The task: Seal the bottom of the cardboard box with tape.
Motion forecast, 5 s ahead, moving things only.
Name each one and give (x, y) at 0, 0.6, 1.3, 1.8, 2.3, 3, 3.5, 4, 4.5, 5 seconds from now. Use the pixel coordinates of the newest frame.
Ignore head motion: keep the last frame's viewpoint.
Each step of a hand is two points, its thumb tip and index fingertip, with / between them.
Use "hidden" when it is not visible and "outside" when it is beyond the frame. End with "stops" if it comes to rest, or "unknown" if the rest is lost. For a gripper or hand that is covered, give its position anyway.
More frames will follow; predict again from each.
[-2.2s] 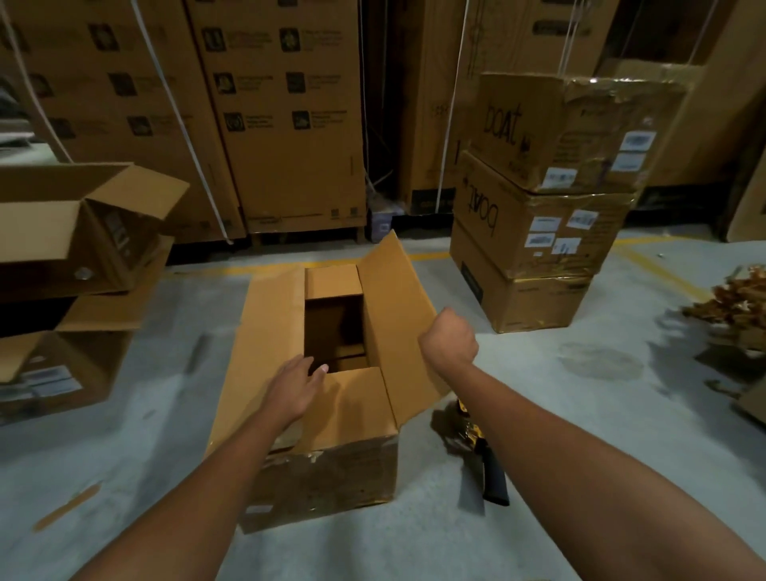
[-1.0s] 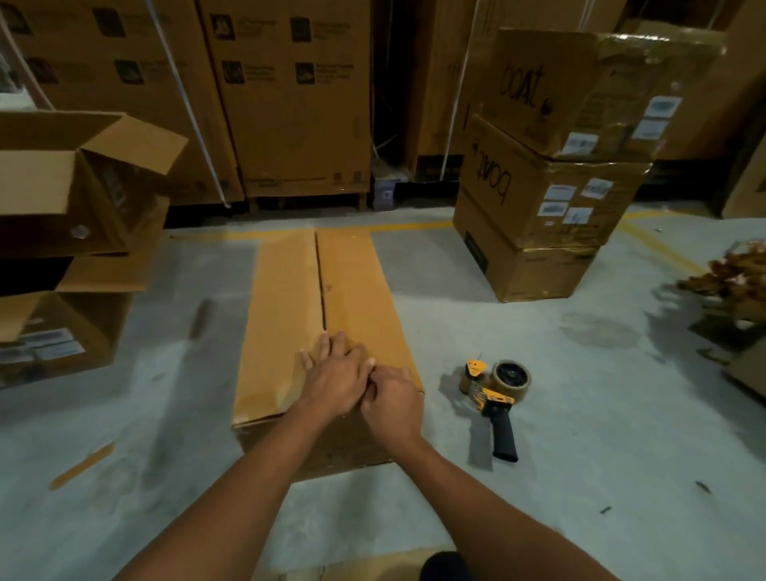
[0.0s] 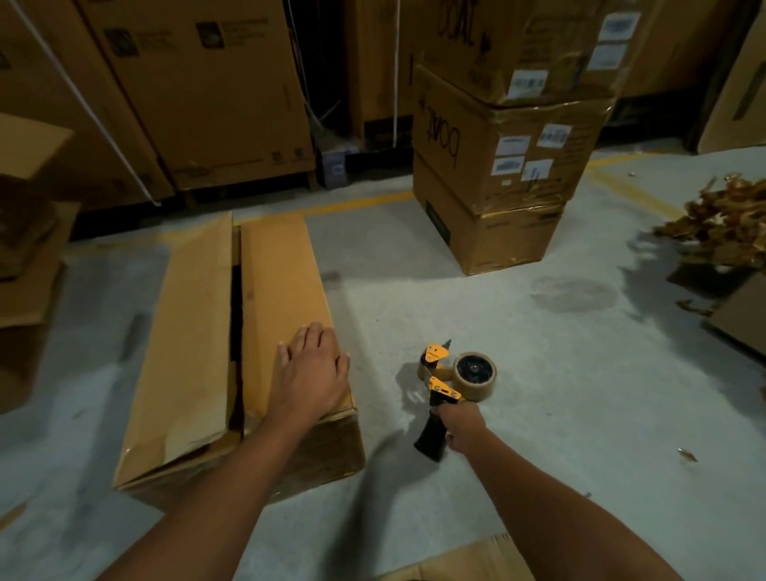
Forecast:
brown cardboard box: (243, 357) (245, 357) (258, 363) (320, 368) (328, 343) (310, 411) (332, 437) (315, 424) stops
yellow and black tape dispenser: (449, 385) (423, 349) (245, 310) (253, 311) (268, 247) (187, 325) (153, 377) (104, 367) (69, 365) (67, 388)
left hand: (346, 348)/(331, 327) (325, 336)/(315, 333) (211, 356)/(176, 359) (259, 390)/(241, 385) (243, 275)/(217, 273) (145, 387)/(83, 383) (140, 432)/(106, 407) (76, 421)/(106, 409) (76, 412)/(95, 401) (64, 423)/(55, 411)
right hand: (427, 417)/(441, 417) (396, 381)/(401, 378) (250, 353)/(272, 350) (281, 356)/(299, 348) (279, 296)/(291, 293) (235, 361)/(250, 346) (214, 418)/(233, 390) (179, 409)/(190, 378) (170, 396)/(163, 378) (178, 406)/(162, 391)

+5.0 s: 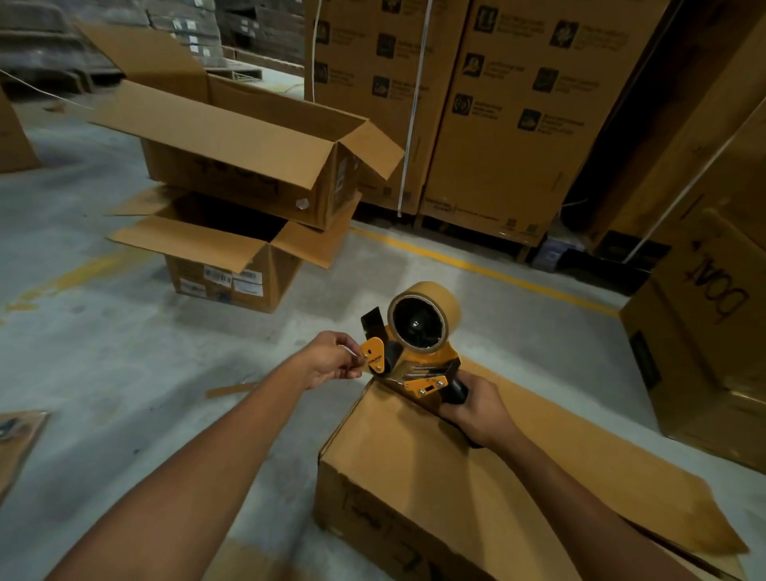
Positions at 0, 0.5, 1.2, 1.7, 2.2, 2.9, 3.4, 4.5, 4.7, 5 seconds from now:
brown cardboard box: (509, 485) (509, 485) (505, 486) (504, 489) (502, 493) (515, 511) (507, 510) (486, 489) (489, 494) (485, 490)
yellow and black tape dispenser: (419, 359) (407, 365) (399, 361) (408, 373) (441, 391) (495, 426) (528, 445) (604, 487) (623, 498) (659, 515)
left hand: (351, 364)/(355, 354) (341, 380)/(344, 367) (364, 393)/(369, 394) (366, 396)/(377, 399) (386, 404)/(394, 382) (439, 442)/(435, 401) (463, 460)/(455, 413) (590, 540)/(558, 484) (591, 544)/(561, 474) (626, 570)/(589, 494)
right hand: (439, 408)/(439, 391) (433, 412)/(428, 387) (428, 406)/(427, 407) (421, 414)/(425, 410) (467, 432)/(474, 432) (522, 469)/(529, 466) (564, 491)/(570, 487) (654, 542)/(663, 537) (682, 553)/(689, 545) (727, 579)/(739, 575)

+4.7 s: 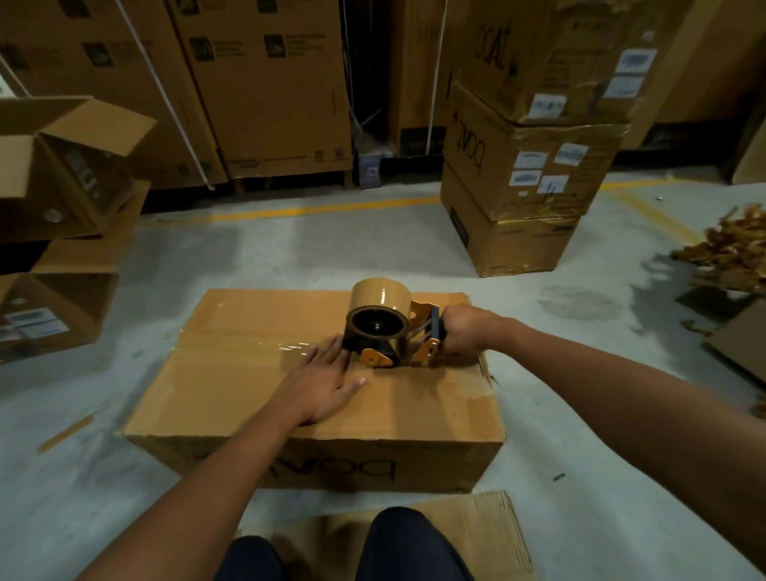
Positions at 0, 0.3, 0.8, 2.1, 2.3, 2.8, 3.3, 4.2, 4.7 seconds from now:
brown cardboard box: (323, 386) (323, 384) (319, 386) (304, 375) (274, 360) (270, 358) (274, 359) (297, 350) (295, 350)
yellow and black tape dispenser: (391, 333) (417, 331) (443, 328) (483, 326) (446, 317) (464, 335) (455, 330) (473, 363) (483, 378)
left hand: (367, 376)/(353, 341) (394, 380)/(376, 344) (423, 385)/(393, 341) (482, 383)/(443, 335) (440, 364)/(414, 326) (437, 367)/(414, 322) (437, 366)/(417, 324) (440, 344)/(437, 348) (437, 339)/(437, 340)
right hand: (432, 348)/(441, 340) (461, 348)/(470, 342) (491, 344)/(497, 336) (533, 345)/(539, 339) (495, 339)/(501, 332) (513, 353)/(516, 348) (508, 344)/(508, 338) (469, 401)/(472, 400) (458, 402)/(472, 410)

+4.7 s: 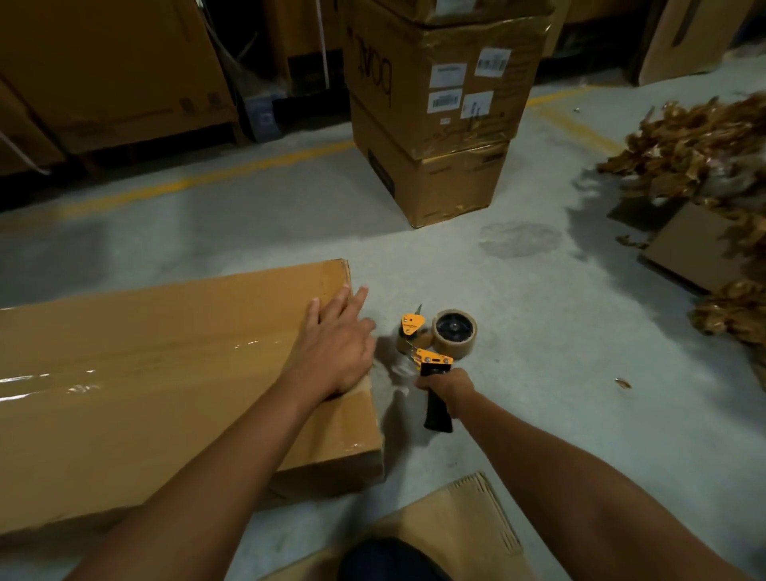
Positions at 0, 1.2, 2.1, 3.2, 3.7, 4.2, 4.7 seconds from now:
brown cardboard box: (180, 395) (216, 394) (195, 409) (201, 345) (219, 334) (159, 332) (147, 333)
yellow and black tape dispenser: (436, 351) (420, 359) stops
left hand: (373, 330)/(374, 328) outside (14, 430)/(14, 382) (86, 431)/(47, 419) (52, 369)/(31, 350) (71, 408)/(15, 408) (261, 344)/(248, 307)
right hand: (414, 385)/(430, 389) (127, 380)/(176, 336) (169, 385)/(215, 328) (117, 383)/(145, 345) (122, 407)/(157, 362) (150, 378)/(171, 344) (297, 346)/(312, 349)

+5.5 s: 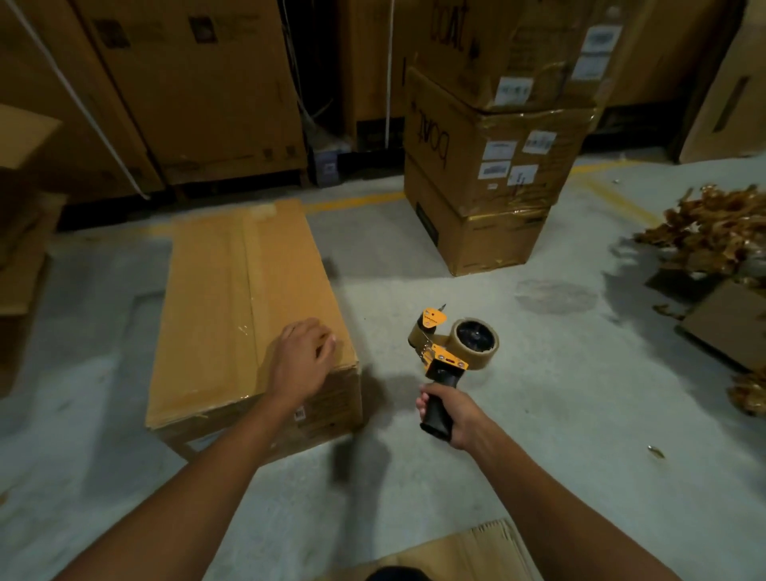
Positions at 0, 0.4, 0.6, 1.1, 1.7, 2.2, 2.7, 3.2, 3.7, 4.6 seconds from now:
yellow and black tape dispenser: (450, 353) (332, 309) (259, 317) (200, 333) (180, 366) (184, 368) (192, 372) (190, 370) (179, 384) (250, 364)
left hand: (332, 338)/(328, 337) (227, 293)/(242, 300) (139, 307)/(186, 320) (144, 391)/(155, 376) (147, 407)/(150, 396) (139, 413)/(131, 387) (126, 421)/(123, 407) (151, 431)/(139, 435) (143, 439)/(148, 453) (210, 415)/(211, 416)
right hand: (416, 393)/(420, 394) (325, 382)/(335, 378) (268, 392)/(285, 384) (226, 383)/(246, 380) (247, 383)/(247, 378) (245, 385)/(253, 383) (243, 391)/(259, 384) (250, 390)/(255, 384) (242, 400)/(241, 395) (296, 379)/(304, 369)

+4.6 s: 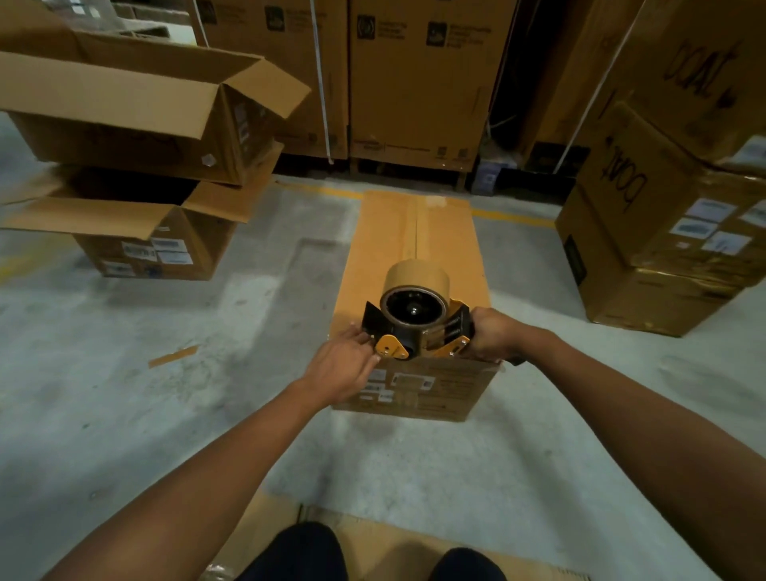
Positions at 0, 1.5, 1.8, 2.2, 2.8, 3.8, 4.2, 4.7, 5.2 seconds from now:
yellow and black tape dispenser: (419, 326) (501, 342) (523, 347) (542, 358) (550, 361) (551, 402) (545, 419) (551, 415) (551, 415)
left hand: (376, 352)/(371, 354) (454, 393)/(452, 347) (444, 392)/(452, 346) (446, 396)/(449, 348) (476, 403)/(487, 360) (513, 369)/(496, 372) (507, 366)/(494, 369) (467, 344)/(456, 324) (407, 358)/(392, 329)
right hand: (450, 353)/(458, 349) (545, 373)/(548, 372) (570, 379)/(573, 379) (590, 392)/(593, 392) (596, 398)/(597, 395) (544, 442)/(545, 443) (533, 438)/(535, 450) (485, 318)/(477, 319) (435, 362)/(454, 334)

